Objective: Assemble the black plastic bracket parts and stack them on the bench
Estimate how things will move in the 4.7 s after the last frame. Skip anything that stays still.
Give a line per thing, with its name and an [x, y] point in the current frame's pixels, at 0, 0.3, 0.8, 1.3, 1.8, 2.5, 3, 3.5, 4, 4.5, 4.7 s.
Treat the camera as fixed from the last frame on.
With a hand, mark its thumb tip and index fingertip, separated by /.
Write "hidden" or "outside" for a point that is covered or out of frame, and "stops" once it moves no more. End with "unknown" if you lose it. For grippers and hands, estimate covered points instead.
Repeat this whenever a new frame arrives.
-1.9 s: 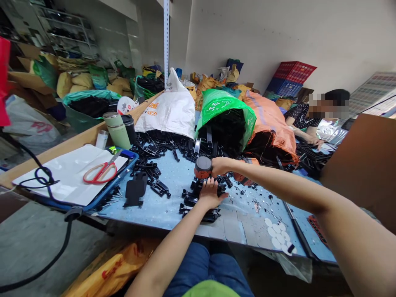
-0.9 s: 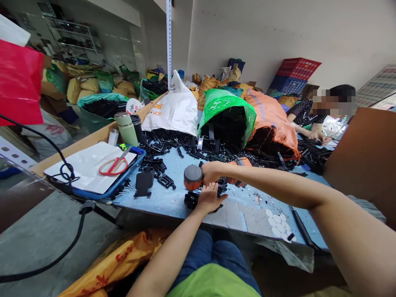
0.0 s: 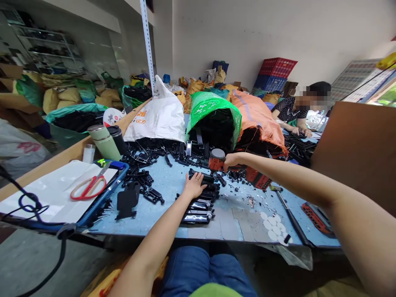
orange and grey cordless drill: [233, 167] [235, 170] [236, 176] [237, 185] [228, 192] [233, 206] [306, 195] [301, 202] [308, 201] stops
bunch of assembled black brackets: [200, 198] [200, 198] [200, 198] [200, 198] [200, 198] [200, 198] [200, 198] [200, 198] [200, 198] [198, 206] [202, 209]
left hand: [207, 184]/[205, 175] [206, 185]/[206, 175] [207, 184]/[206, 175] [217, 212]/[208, 194] [210, 225]/[204, 201] [210, 223]/[206, 202] [212, 224]/[206, 199] [186, 215]/[184, 212] [196, 221]/[195, 224] [199, 203]/[198, 201] [201, 207]/[199, 204]
right hand: [225, 172]/[224, 170] [228, 174]/[227, 172] [232, 182]/[228, 181] [234, 193]/[233, 191] [227, 203]/[228, 201] [234, 220]/[232, 216] [289, 187]/[292, 189] [279, 180]/[287, 181] [206, 177]/[203, 168] [199, 197]/[195, 189] [198, 202]/[194, 194]

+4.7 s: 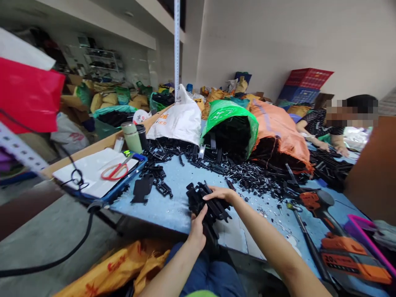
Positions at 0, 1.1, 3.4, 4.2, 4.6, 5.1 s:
black plastic link arm: hidden hidden hidden hidden [220, 222] [231, 216]
left hand: [206, 206]/[205, 203] [131, 248]/[130, 239] unknown
right hand: [205, 201]/[201, 194] [169, 226]/[169, 229] unknown

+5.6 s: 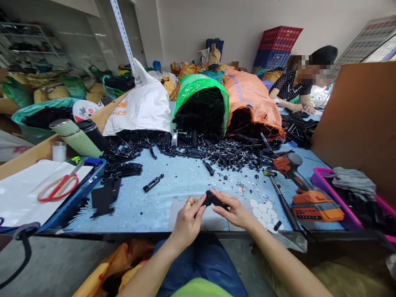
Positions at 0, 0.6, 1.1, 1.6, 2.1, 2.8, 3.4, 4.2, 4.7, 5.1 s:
black slotted plastic plate: [217, 201] [206, 201] [207, 208] [205, 207] [207, 206] [202, 210] [213, 207] [209, 205] [214, 209] [216, 208]
black plastic link arm: [203, 203] [197, 198] [196, 200] [196, 203] [195, 206] [189, 209] [202, 219] [202, 219] [204, 209] [201, 208]
long black plastic channel: hidden hidden hidden [248, 139] [222, 214] [218, 216] [231, 215] stops
left hand: [202, 207]/[207, 194] [196, 200]/[199, 190] [199, 206]/[208, 199] [202, 205]/[206, 195] [212, 197]/[212, 204] [220, 222]/[214, 208] [231, 178]/[233, 177] [199, 198]/[197, 196] [217, 216]/[217, 200] [222, 218]/[221, 203]
right hand: [214, 211]/[208, 191] [205, 204]/[202, 189] [245, 146]/[244, 145] [251, 145]/[252, 138] [229, 217]/[227, 206] [225, 220]/[229, 216] [241, 201]/[242, 199] [231, 203]/[227, 202] [229, 217]/[225, 203] [230, 218]/[227, 201]

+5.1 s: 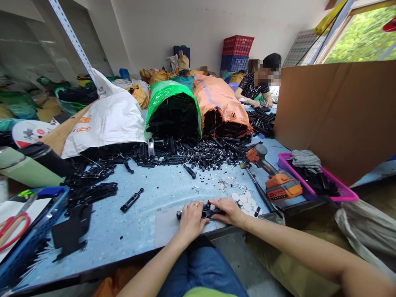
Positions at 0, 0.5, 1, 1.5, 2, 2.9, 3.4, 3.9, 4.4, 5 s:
black slotted plastic plate: [202, 210] [199, 212] [198, 247] [168, 185] stops
long black plastic channel: [213, 215] [214, 214] [212, 243] hidden hidden hidden hidden hidden hidden hidden
black plastic link arm: [132, 200] [132, 200] [132, 200] [132, 200] [131, 198] [185, 209] [186, 201] [173, 223] [174, 221] [177, 219]
black slotted plastic plate: hidden hidden hidden hidden [186, 144] [198, 204] [195, 203] [186, 218] [192, 212] [194, 212]
long black plastic channel: hidden hidden hidden hidden hidden hidden hidden hidden [220, 141] [214, 217]
left hand: [208, 219]/[205, 205] [204, 227]/[204, 207] [179, 254]/[194, 237] [178, 185]/[174, 175] [129, 200]/[126, 201] [188, 210]/[190, 198] [187, 207]/[188, 197] [177, 215]/[172, 202] [189, 213]/[192, 201] [209, 210]/[205, 198]
right hand: [215, 217]/[210, 201] [216, 218]/[217, 206] [202, 220]/[192, 215] [184, 146]/[186, 143] [189, 149]/[196, 150] [200, 210]/[193, 195] [193, 216]/[190, 198] [240, 142]/[235, 142] [225, 147]/[226, 144] [219, 220]/[218, 214]

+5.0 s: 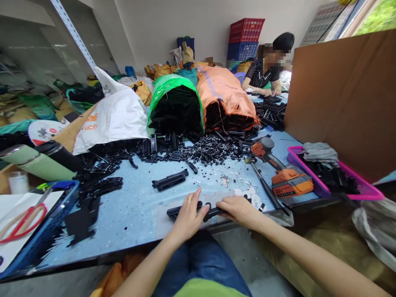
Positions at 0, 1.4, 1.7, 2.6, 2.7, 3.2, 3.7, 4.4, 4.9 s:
black plastic link arm: [175, 213] [188, 217] [188, 217] [188, 217] [188, 217] [184, 206] [181, 205] hidden hidden
black slotted plastic plate: [193, 207] [197, 203] [197, 203] [192, 204] [191, 204] [200, 205] [194, 205] [180, 210] [197, 205]
left hand: [207, 205]/[204, 193] [206, 163]/[209, 163] [200, 172]/[202, 168] [177, 200]/[178, 194] [176, 201]/[178, 195] [208, 214]/[207, 199] [195, 212]/[192, 211] [183, 217]/[184, 220] [198, 208]/[194, 204]
right hand: [218, 216]/[217, 209] [217, 201]/[217, 197] [221, 161]/[220, 160] [213, 197]/[209, 202] [210, 197]/[206, 202] [211, 211]/[207, 196] [204, 207]/[198, 194] [176, 213]/[172, 202] [217, 210]/[226, 207]

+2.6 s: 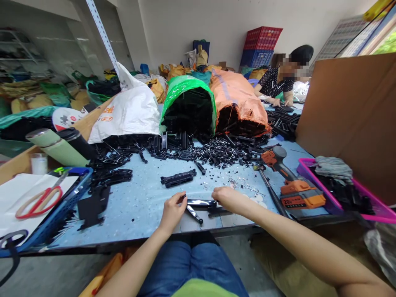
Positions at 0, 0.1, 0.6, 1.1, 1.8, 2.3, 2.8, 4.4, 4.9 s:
black plastic link arm: [194, 215] [194, 215] [191, 205] [189, 204] hidden hidden hidden hidden hidden
black slotted plastic plate: [200, 204] [199, 204] [207, 205] [203, 205] [188, 208] [205, 206] [204, 230] [181, 164] [181, 164]
long black plastic channel: [222, 212] [222, 212] [222, 212] [222, 212] [222, 212] [219, 212] [208, 227] hidden hidden
black slotted plastic plate: hidden hidden hidden hidden hidden hidden hidden [213, 205] [201, 199]
left hand: [186, 198]/[187, 193] [185, 199]/[187, 193] [216, 216]/[215, 201] [203, 212]/[200, 211] [190, 215]/[190, 219] [207, 208]/[202, 204] [195, 247]/[201, 207] unknown
right hand: [222, 200]/[218, 204] [219, 199]/[214, 204] [219, 213]/[216, 198] [213, 209]/[208, 195] [184, 210]/[180, 200] [225, 213]/[233, 211] [197, 199]/[185, 195] [218, 212]/[222, 202] [201, 203]/[199, 192]

